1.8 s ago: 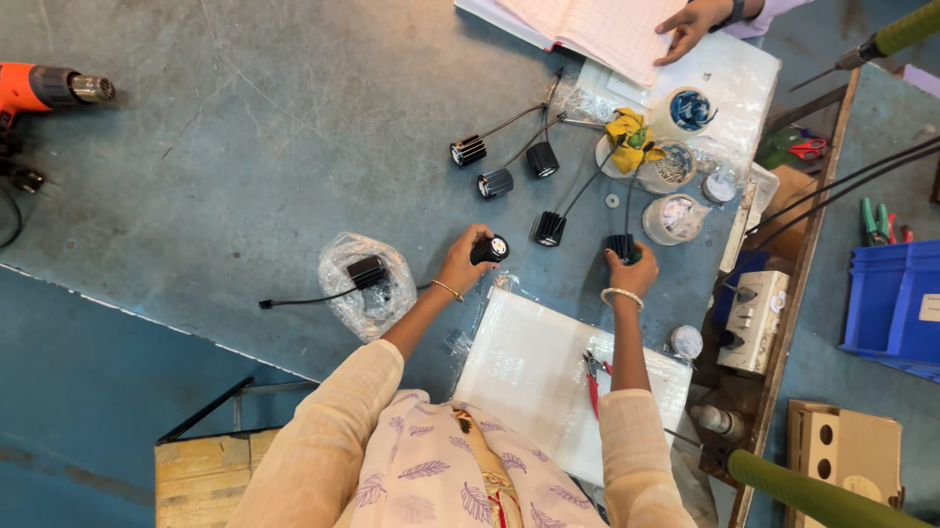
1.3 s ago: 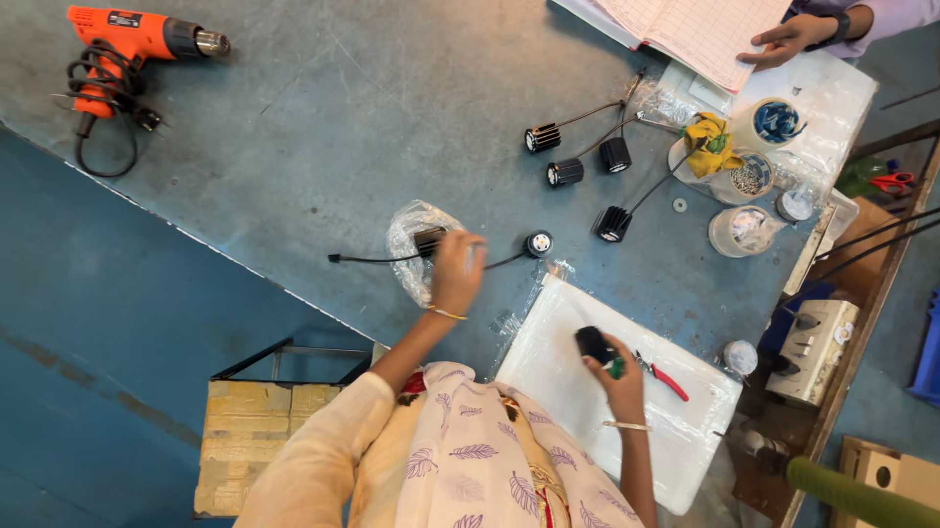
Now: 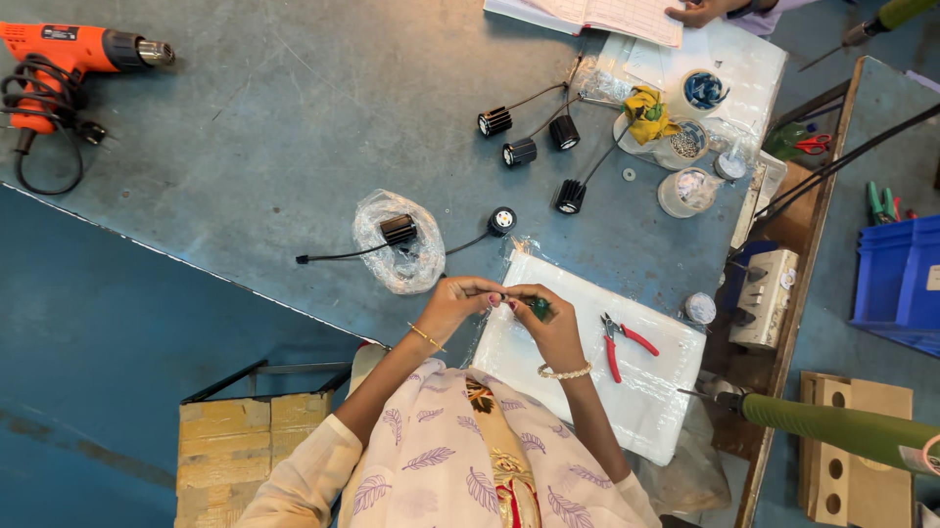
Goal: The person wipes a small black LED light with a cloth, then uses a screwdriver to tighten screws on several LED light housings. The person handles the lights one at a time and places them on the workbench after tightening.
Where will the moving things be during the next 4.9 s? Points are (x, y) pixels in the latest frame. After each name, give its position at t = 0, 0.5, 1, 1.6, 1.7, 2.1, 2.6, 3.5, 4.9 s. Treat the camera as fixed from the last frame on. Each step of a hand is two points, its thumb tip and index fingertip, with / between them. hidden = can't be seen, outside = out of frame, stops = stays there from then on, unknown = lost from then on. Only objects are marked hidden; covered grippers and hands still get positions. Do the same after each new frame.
green-handled screwdriver: (536, 305) (584, 291) (558, 306) (555, 297) (570, 294) (578, 285) (572, 288) (565, 286) (562, 293)
left hand: (492, 297)/(501, 291) (545, 278)/(547, 259) (523, 312)/(534, 285) stops
right hand: (514, 305)/(509, 295) (557, 290)/(553, 282) (540, 306)/(544, 300) (544, 305)/(548, 289) (558, 304)/(563, 284) (576, 277)/(591, 272) (577, 291)/(586, 285) (569, 287)/(579, 282) (550, 283)/(563, 288)

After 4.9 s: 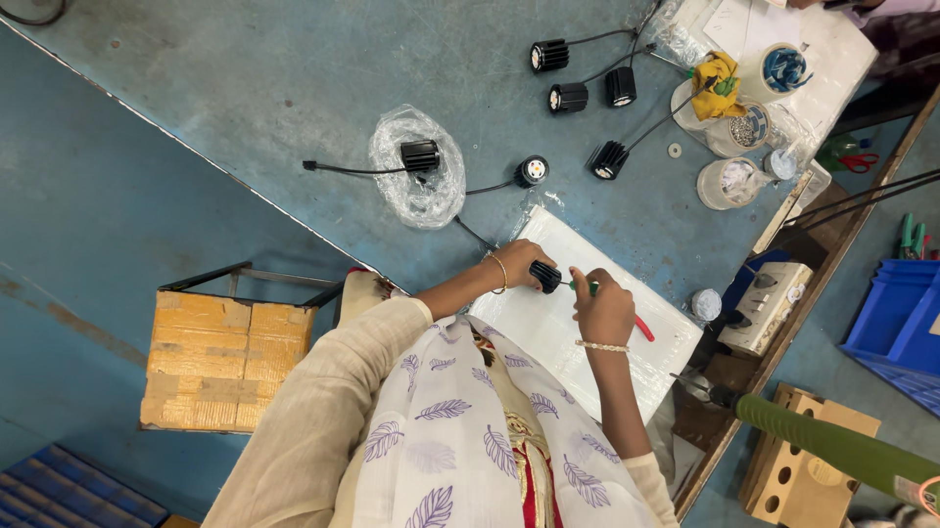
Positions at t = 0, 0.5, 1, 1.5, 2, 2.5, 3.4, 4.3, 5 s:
right hand: (573, 273)/(585, 281) (577, 275)/(590, 279) (581, 270)/(590, 279) (579, 270)/(586, 276) (577, 276)/(578, 273) (571, 281)/(577, 273) (572, 273)/(595, 253) (579, 270)/(592, 277) (576, 270)/(588, 272)

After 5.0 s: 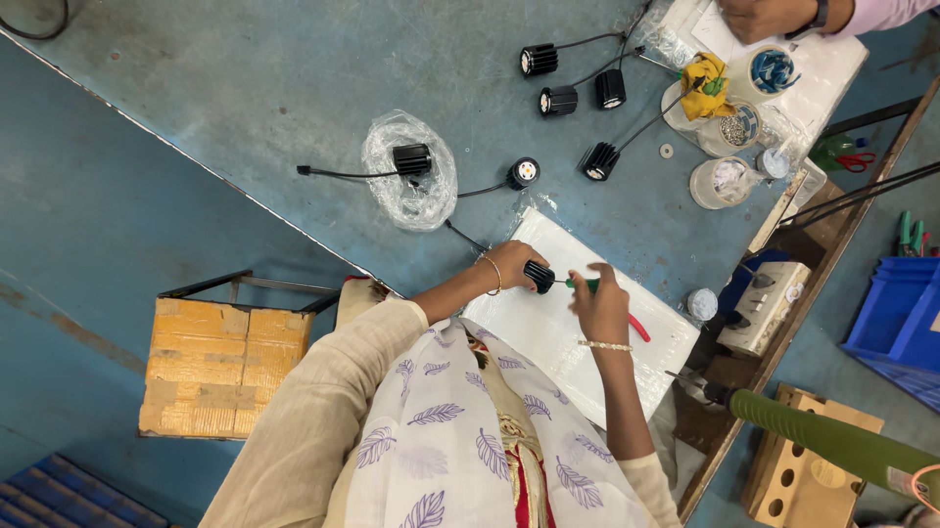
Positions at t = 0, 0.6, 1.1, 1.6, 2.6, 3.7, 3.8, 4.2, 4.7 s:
black LED light with cable: (539, 276) (519, 241) (512, 240) (512, 236) (508, 214) stops
black LED light with cable: (599, 161) (599, 161) (599, 161) (617, 187) (553, 298) (555, 294) (555, 294) (558, 298) (564, 298)
green-handled screwdriver: (582, 283) (611, 264) (593, 243) (613, 215) hidden hidden hidden hidden hidden
left hand: (532, 291)/(545, 268) (520, 258)/(522, 228) (506, 253)/(512, 221) (506, 250)/(513, 217) (420, 232)/(418, 217) (426, 220)/(426, 198) (426, 211)/(423, 194) (414, 180)/(413, 147) (411, 175)/(410, 155)
right hand: (572, 275)/(585, 277) (621, 256)/(628, 247) (594, 201)/(609, 205) (593, 202)/(603, 205) (539, 298)/(548, 269) (532, 292)/(545, 264) stops

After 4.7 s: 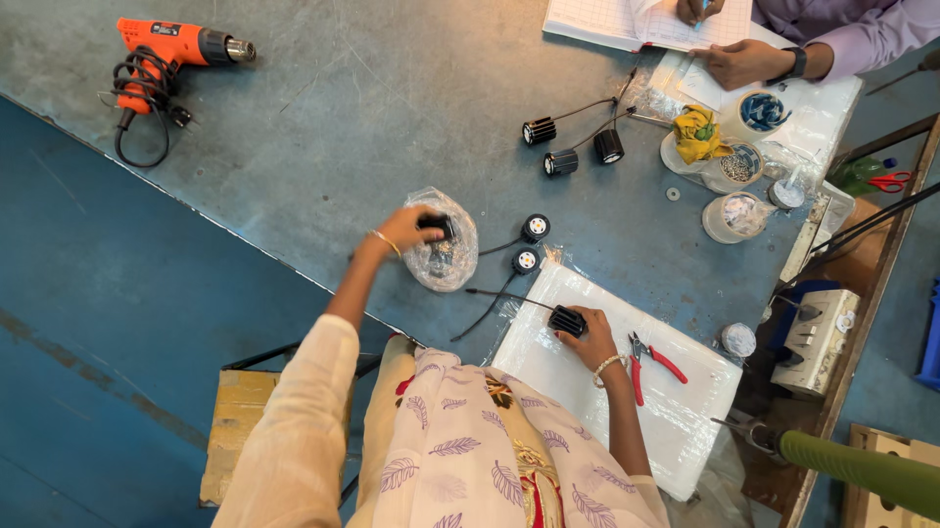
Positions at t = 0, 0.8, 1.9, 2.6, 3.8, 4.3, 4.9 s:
black LED light with cable: (567, 321) (569, 322) hidden (504, 266) (511, 276) (515, 279) (520, 285)
black LED light with cable: (435, 227) (401, 180) stops
green-handled screwdriver: hidden hidden (524, 307) (541, 291) (528, 282) (537, 287) (555, 273)
left hand: (440, 234)/(439, 217) (448, 211)/(447, 210) (489, 296)/(494, 302) (496, 275)/(501, 245) (508, 291)/(513, 269) (514, 292)/(522, 271) (515, 296)/(530, 279)
right hand: (558, 336)/(570, 309) (559, 337)/(571, 310) (499, 304)/(498, 293) (524, 285)/(529, 282) (520, 283)/(524, 281) (524, 285)/(530, 283) (558, 267)/(568, 262)

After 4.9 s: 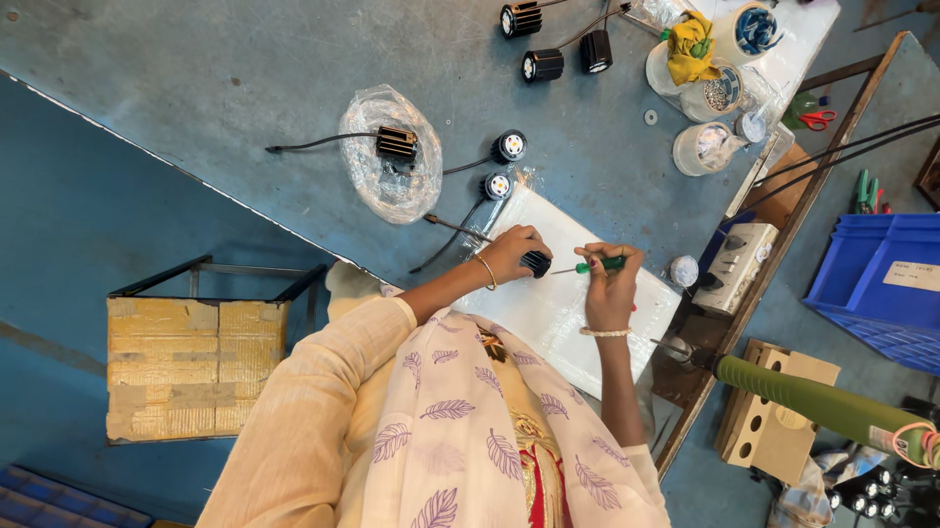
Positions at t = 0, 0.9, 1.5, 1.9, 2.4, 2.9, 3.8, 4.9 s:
green-handled screwdriver: (592, 267) (578, 264) (575, 272) (578, 272) (578, 269) (577, 271) stops
right hand: (595, 259)/(607, 256) (578, 257)/(586, 254) (570, 261)/(583, 263) (570, 265)/(581, 263) (578, 265)/(592, 267) (573, 267)/(589, 268) (570, 262)/(579, 274) (559, 266)/(577, 261)

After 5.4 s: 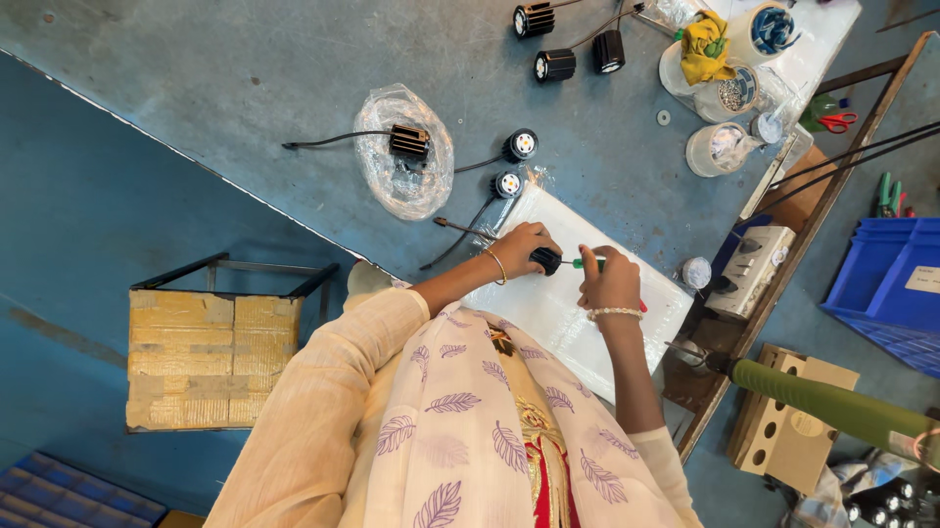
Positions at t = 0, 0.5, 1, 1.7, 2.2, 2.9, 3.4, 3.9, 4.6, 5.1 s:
black LED light with cable: (545, 260) (544, 261) (544, 262) (542, 262) (533, 265) (461, 113) (454, 115) (494, 112) stops
black LED light with cable: (608, 51) (608, 51) (608, 51) (608, 51) (608, 51) (577, 72) (592, 128) (619, 271) (587, 321) (582, 322)
green-handled screwdriver: (583, 263) (581, 264) (581, 264) (587, 260) (603, 243) (591, 114) (602, 154) (608, 289) (590, 305) (593, 310)
left hand: (540, 275)/(558, 255) (539, 275)/(558, 256) (538, 275)/(557, 255) (536, 273)/(559, 255) (533, 285)/(549, 256) (471, 132)/(461, 85) (464, 143)/(449, 87) (409, 158)/(408, 152) (424, 224)/(421, 214) (417, 232)/(410, 212)
right hand: (580, 253)/(591, 259) (580, 255)/(592, 260) (578, 257)/(586, 262) (581, 252)/(591, 260) (610, 239)/(609, 239) (578, 105)/(586, 104) (570, 154)/(601, 144) (576, 287)/(606, 267) (567, 317)/(582, 296) (577, 312)/(587, 300)

